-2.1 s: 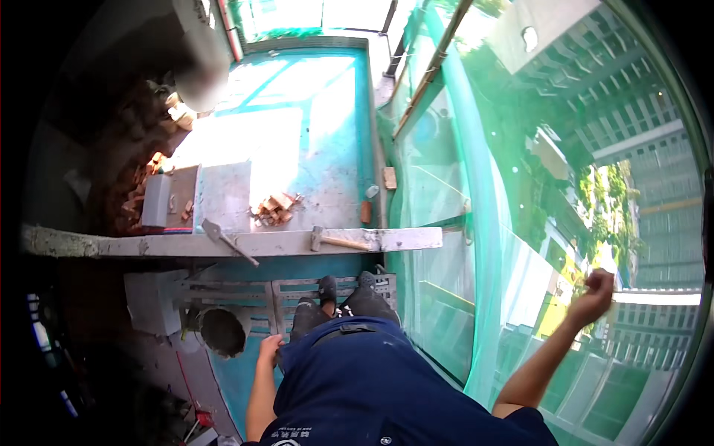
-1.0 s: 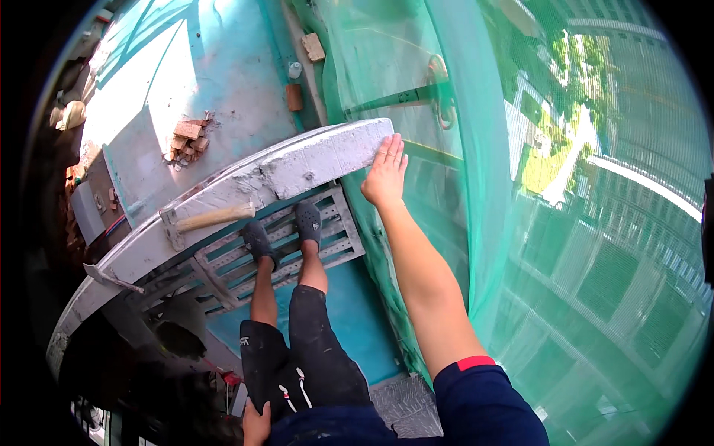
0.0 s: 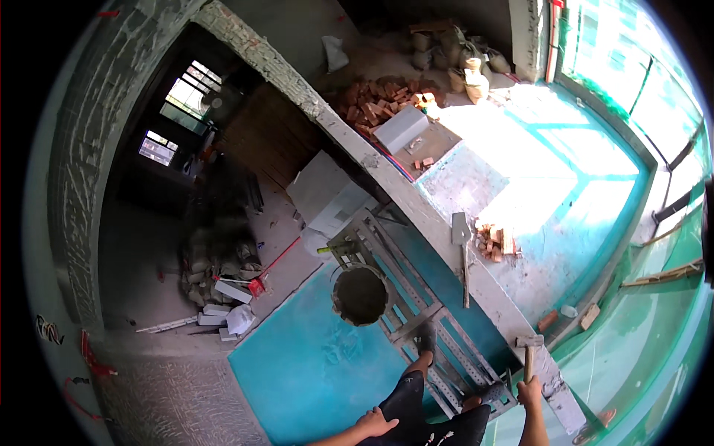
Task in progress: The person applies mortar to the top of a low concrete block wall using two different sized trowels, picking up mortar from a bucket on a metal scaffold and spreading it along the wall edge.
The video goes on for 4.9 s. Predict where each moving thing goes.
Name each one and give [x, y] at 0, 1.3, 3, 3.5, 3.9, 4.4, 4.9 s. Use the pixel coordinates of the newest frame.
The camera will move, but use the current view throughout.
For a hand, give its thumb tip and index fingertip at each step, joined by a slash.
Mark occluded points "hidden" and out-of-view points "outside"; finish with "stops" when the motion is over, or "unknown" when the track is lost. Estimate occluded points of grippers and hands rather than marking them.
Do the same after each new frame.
wooden-handled hammer: [529, 359] hidden [283, 352] [228, 280] [228, 280] [228, 280] hidden
narrow metal brick trowel: [463, 250] [469, 240] [485, 336] [454, 335] [477, 345] [497, 352] [511, 384]
left hand: [397, 421]/[374, 409] outside [294, 355]/[297, 353] [319, 342]/[326, 348] [442, 414]/[441, 416] [385, 372]/[389, 378] [362, 371]/[364, 373]
right hand: [522, 382]/[531, 379] [475, 289]/[486, 285] [519, 350]/[518, 356] [496, 352]/[498, 357] [520, 364]/[517, 366] [520, 371]/[524, 376] [505, 406]/[507, 411]

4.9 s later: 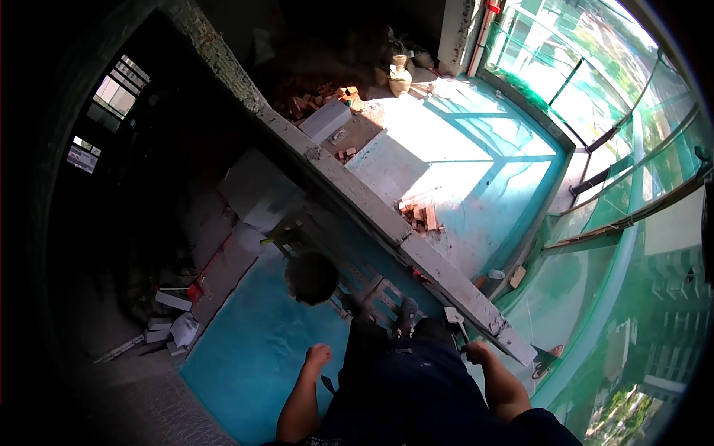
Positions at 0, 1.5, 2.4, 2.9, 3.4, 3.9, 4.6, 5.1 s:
narrow metal brick trowel: [460, 326] [491, 360] [468, 321] [524, 376] [444, 290] [494, 339] [462, 320] [462, 330]
left hand: [327, 347]/[329, 349] [315, 325]/[313, 324] [315, 326]/[313, 326] [311, 327]/[309, 326] [310, 323]/[308, 321] [299, 338]/[295, 338] [309, 328]/[306, 327] [323, 325]/[320, 325]
right hand: [459, 350]/[463, 353] [484, 377]/[481, 384] [463, 343]/[463, 348] [506, 383]/[500, 388] [438, 322]/[433, 330] [473, 347]/[468, 352] [452, 344]/[445, 353] [451, 350]/[447, 361]

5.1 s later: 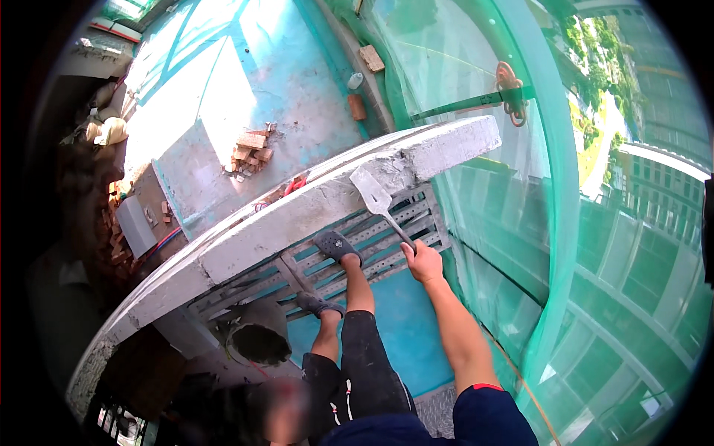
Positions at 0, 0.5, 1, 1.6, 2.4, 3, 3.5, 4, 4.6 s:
narrow metal brick trowel: [383, 210] [366, 222] [501, 172] [269, 235] [185, 281] [151, 333] [216, 256] [187, 291] [169, 306]
left hand: [294, 406]/[296, 401] [297, 403]/[298, 399] [300, 402]/[301, 398] [319, 406]/[320, 401] [327, 406]/[332, 403] [338, 400]/[342, 394] [328, 394]/[334, 389] [298, 406]/[303, 401] [293, 411]/[297, 414]
right hand: [401, 247]/[414, 254] [403, 247]/[417, 252] [480, 205]/[467, 219] [298, 268]/[306, 288] [208, 305]/[222, 319] [165, 335]/[181, 336] [236, 284]/[260, 294] [213, 325]/[220, 318] [185, 318]/[193, 310]

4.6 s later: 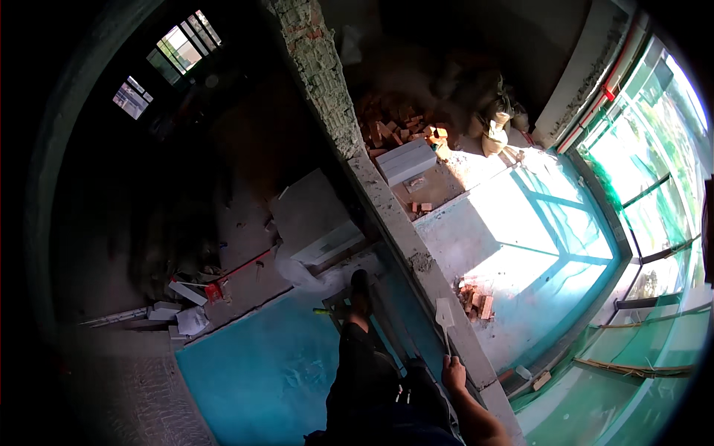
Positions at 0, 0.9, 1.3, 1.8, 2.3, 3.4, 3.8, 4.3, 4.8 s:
narrow metal brick trowel: [446, 329] [382, 186] [382, 179] [391, 202] [411, 228] [345, 162] [283, 200] [286, 203] [263, 282]
left hand: [326, 429]/[324, 433] [293, 383]/[296, 384] [313, 393]/[319, 396] [325, 392]/[331, 395] [351, 393]/[353, 396] [352, 308]/[355, 303] [350, 268]/[354, 267] [322, 273]/[322, 275] [344, 281]/[348, 288]
right hand: [446, 357]/[451, 364] [382, 205]/[389, 214] [378, 199]/[385, 209] [393, 218]/[401, 226] [408, 253]/[416, 254] [333, 163]/[332, 159] [288, 194]/[291, 189] [287, 190]/[287, 190] [265, 259]/[263, 265]

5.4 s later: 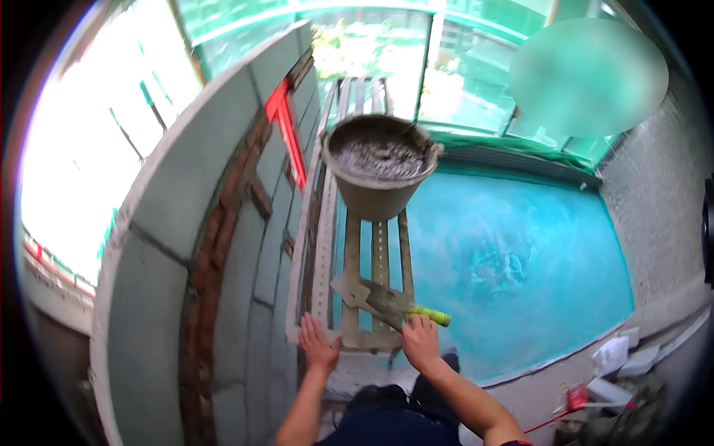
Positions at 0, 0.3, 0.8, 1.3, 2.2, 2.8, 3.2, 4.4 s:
trowel with lime-green handle: [406, 309] [396, 306] [401, 300] [385, 277] [397, 269] stops
mortar bucket: [378, 165] [378, 165] [378, 165] [378, 165] [378, 165] [378, 165] [374, 164] [353, 133]
left hand: [341, 336]/[315, 317] [330, 330]/[300, 324] [384, 328]/[361, 324] [383, 299]/[359, 300] [508, 364]/[509, 365] [464, 360]/[463, 358] [370, 251]/[354, 233] [355, 101]/[332, 106]
right hand: [402, 337]/[406, 331] [415, 328]/[420, 314] [410, 327]/[411, 326] [397, 293]/[399, 298] [494, 255]/[495, 253] [432, 224]/[431, 230] [405, 124]/[388, 133] [383, 68]/[367, 73]

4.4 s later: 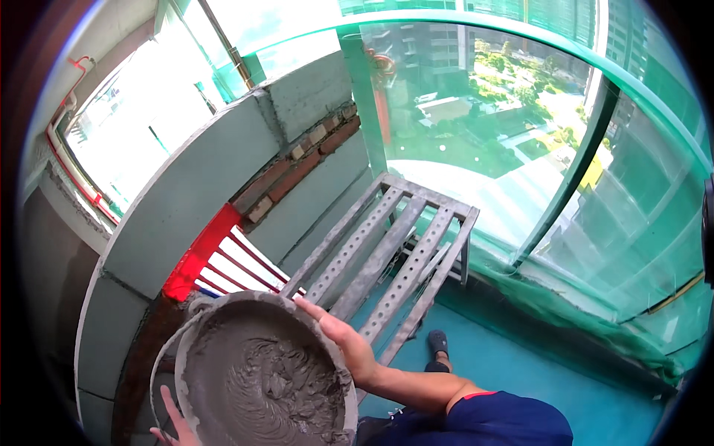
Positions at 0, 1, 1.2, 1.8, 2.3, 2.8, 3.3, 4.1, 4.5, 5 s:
mortar bucket: [268, 376] [428, 195] [409, 217] stops
left hand: [189, 411]/[174, 388] [362, 257]/[351, 246] [411, 415]/[411, 402] outside outside outside outside outside outside unknown
right hand: [325, 321]/[296, 304] [493, 171]/[479, 169] [471, 255]/[463, 260] [374, 397]/[376, 394] outside outside outside outside outside unknown

